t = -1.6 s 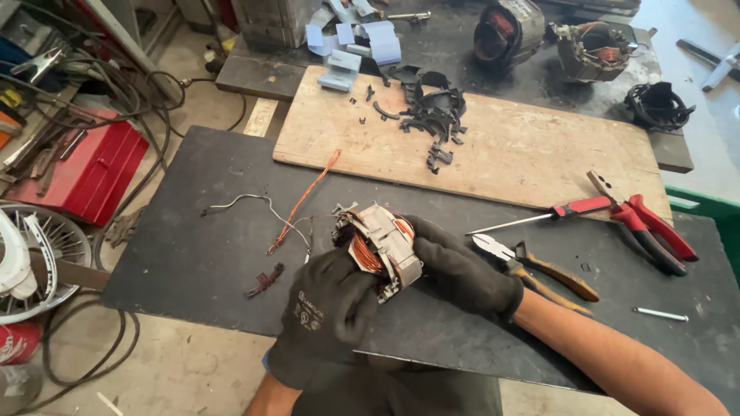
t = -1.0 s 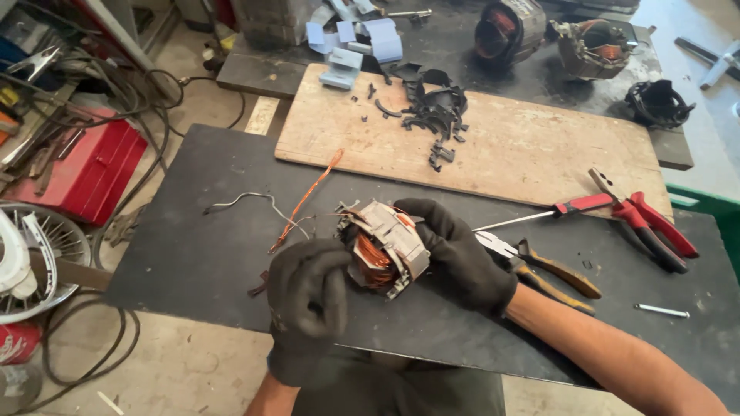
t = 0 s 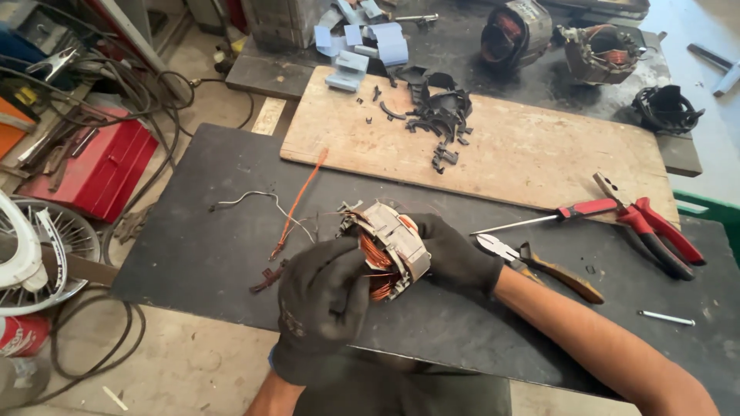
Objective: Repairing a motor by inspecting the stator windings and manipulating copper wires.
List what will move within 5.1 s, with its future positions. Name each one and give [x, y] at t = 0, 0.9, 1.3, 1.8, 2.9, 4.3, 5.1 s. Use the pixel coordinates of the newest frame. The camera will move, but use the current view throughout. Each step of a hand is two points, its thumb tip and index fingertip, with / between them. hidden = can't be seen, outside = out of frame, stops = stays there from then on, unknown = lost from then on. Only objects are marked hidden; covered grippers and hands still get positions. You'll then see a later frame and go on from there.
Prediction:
left hand: [362, 271]/[366, 253] [352, 259]/[349, 250] [369, 276]/[364, 264] [384, 287]/[381, 280] [359, 275]/[357, 265] [360, 272]/[361, 260] [407, 304]/[401, 292]
right hand: [383, 253]/[381, 253] [403, 232]/[396, 218] [389, 228]/[377, 208] [388, 236]/[370, 220] [385, 243]/[382, 251] [380, 242]/[362, 237] [387, 233]/[363, 224]

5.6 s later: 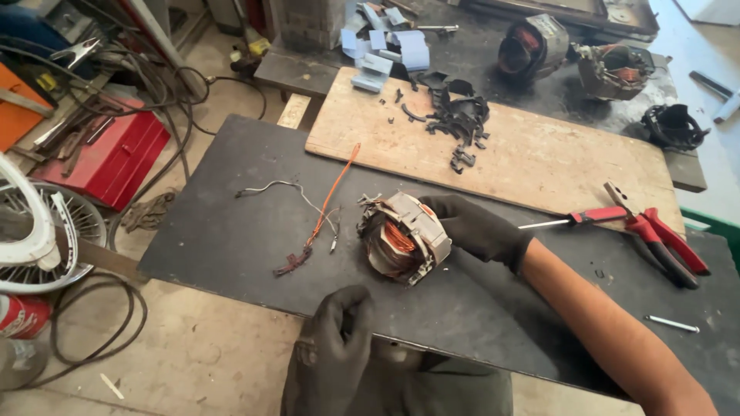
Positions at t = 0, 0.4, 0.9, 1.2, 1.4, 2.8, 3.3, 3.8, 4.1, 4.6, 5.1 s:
motor stator with copper windings: [406, 238] [407, 236] [408, 236] [405, 232] [407, 229] [391, 251] stops
twisted copper wire bundle: [331, 196] [331, 196] [331, 196] [331, 196] [416, 163] [443, 283] outside outside outside outside outside
loose coil of thin copper wire: hidden hidden [445, 215] [469, 210] [500, 193] [517, 313] outside outside outside [553, 347] [458, 385]
left hand: [365, 305]/[363, 294] [371, 265]/[365, 246] [371, 259]/[375, 247] [423, 282]/[418, 260] [387, 277]/[390, 259] [410, 320]/[419, 322] outside unknown
right hand: [411, 235]/[392, 223] [410, 236]/[403, 237] [428, 204]/[426, 212] [470, 197]/[461, 183] [520, 183]/[517, 174] [508, 294]/[508, 255] outside outside outside outside outside

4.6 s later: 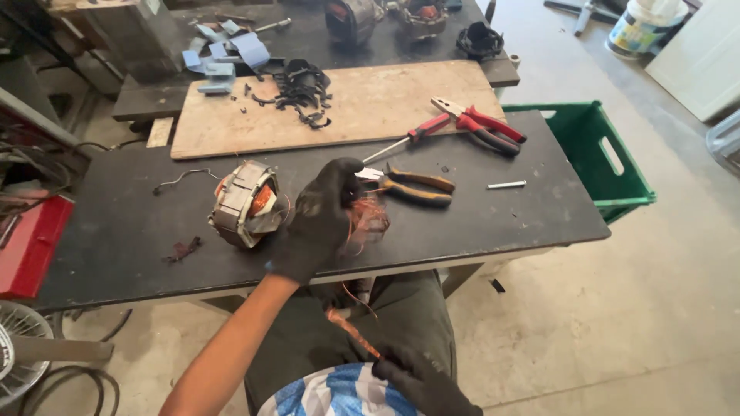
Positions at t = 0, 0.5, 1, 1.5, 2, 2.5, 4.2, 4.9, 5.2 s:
twisted copper wire bundle: [354, 334] [315, 374] [340, 390] [527, 405] [523, 357] [676, 327] outside [327, 399] outside
loose coil of thin copper wire: [367, 220] [305, 294] [288, 358] [272, 351] [307, 318] outside stops
left hand: [339, 211]/[358, 170] [316, 256]/[338, 244] [292, 315]/[333, 300] [241, 364]/[247, 327] [422, 370]/[430, 312] [139, 329]/[159, 323] [361, 396]/[345, 407] [344, 386]/[330, 383] [332, 379]/[332, 380]
right hand: [378, 363]/[379, 369] [362, 371]/[354, 368] [396, 380]/[388, 378] [556, 390]/[560, 410] [541, 381]/[534, 389] [666, 362]/[655, 350] [393, 406]/outside [386, 392]/[365, 373] [380, 407]/[370, 412]

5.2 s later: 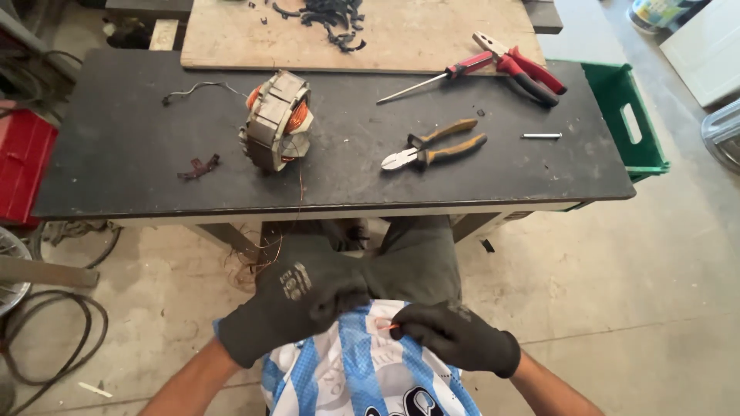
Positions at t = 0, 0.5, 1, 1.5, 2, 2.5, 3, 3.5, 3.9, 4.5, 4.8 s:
twisted copper wire bundle: [390, 327] [383, 304] [380, 313] [376, 322] [376, 331] [380, 273] [369, 336] [374, 308] [377, 287] [378, 300] [385, 301]
left hand: [367, 294]/[364, 296] [360, 308]/[375, 309] [371, 309]/[376, 316] [362, 302]/[377, 302] [366, 293]/[375, 308] [374, 302]/[385, 297] [360, 283]/[370, 294] [360, 300]/[383, 302] [376, 311]/[390, 310] [378, 307]/[390, 294] [376, 312]/[368, 305]
right hand: [406, 325]/[394, 330] [401, 315]/[395, 301] [389, 318]/[382, 311] [391, 325]/[389, 318] [397, 328]/[396, 326] [406, 290]/[389, 282] [389, 342]/[381, 335] [402, 305]/[389, 295] [405, 298]/[401, 289] [406, 302]/[406, 295] [398, 311]/[389, 304]

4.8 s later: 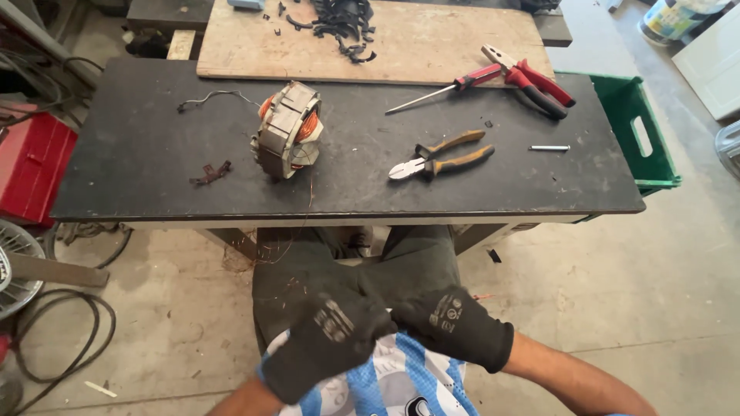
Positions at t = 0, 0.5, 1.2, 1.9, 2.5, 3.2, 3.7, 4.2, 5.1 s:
twisted copper wire bundle: [391, 310] [393, 306] [397, 300] [375, 293] [357, 293] [364, 297] [372, 285] [382, 299] [380, 306]
left hand: [381, 320]/[374, 313] [363, 288]/[380, 290] [362, 311]/[392, 281] [354, 288]/[354, 269] [373, 306]/[382, 305] [372, 297]/[379, 302] [378, 317]/[377, 301] [387, 310]/[389, 308] [369, 308]/[387, 302]
right hand: [403, 320]/[395, 312] [408, 313]/[390, 303] [413, 306]/[406, 295] [411, 307]/[398, 293] [388, 316]/[373, 325] [388, 307]/[383, 301] [391, 296]/[387, 289] [402, 309]/[398, 296] [402, 317]/[400, 304]

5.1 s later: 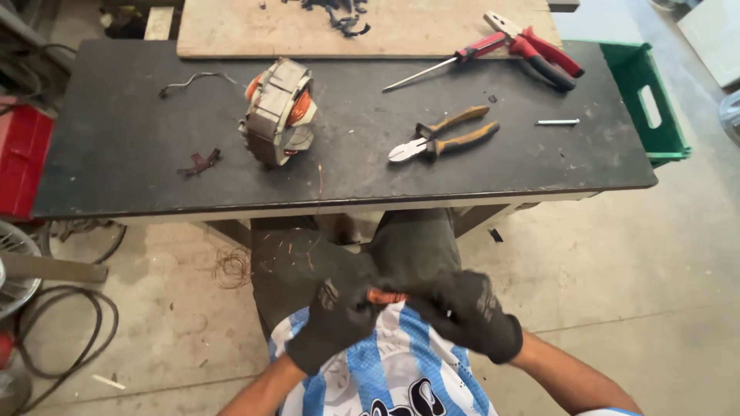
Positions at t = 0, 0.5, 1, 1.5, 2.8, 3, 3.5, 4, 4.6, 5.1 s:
twisted copper wire bundle: [387, 297] [394, 281] [416, 265] [392, 259] [361, 296] [363, 294] [361, 311] [356, 310] [351, 311] [362, 314]
left hand: [376, 298]/[395, 292] [398, 293]/[401, 280] [416, 322]/[409, 301] [393, 328]/[395, 323] [353, 296]/[361, 310] [356, 298]/[360, 311] [361, 309]/[361, 300] [354, 306]/[360, 302] [338, 303]/[354, 304] [354, 309]/[365, 296]
right hand: [411, 307]/[409, 294] [418, 278]/[429, 297] [425, 255]/[412, 245] [403, 286]/[390, 277] [383, 321]/[368, 295] [386, 322]/[369, 300] [386, 334]/[357, 299] [376, 335]/[367, 307] [367, 322]/[360, 312] [374, 325]/[381, 347]

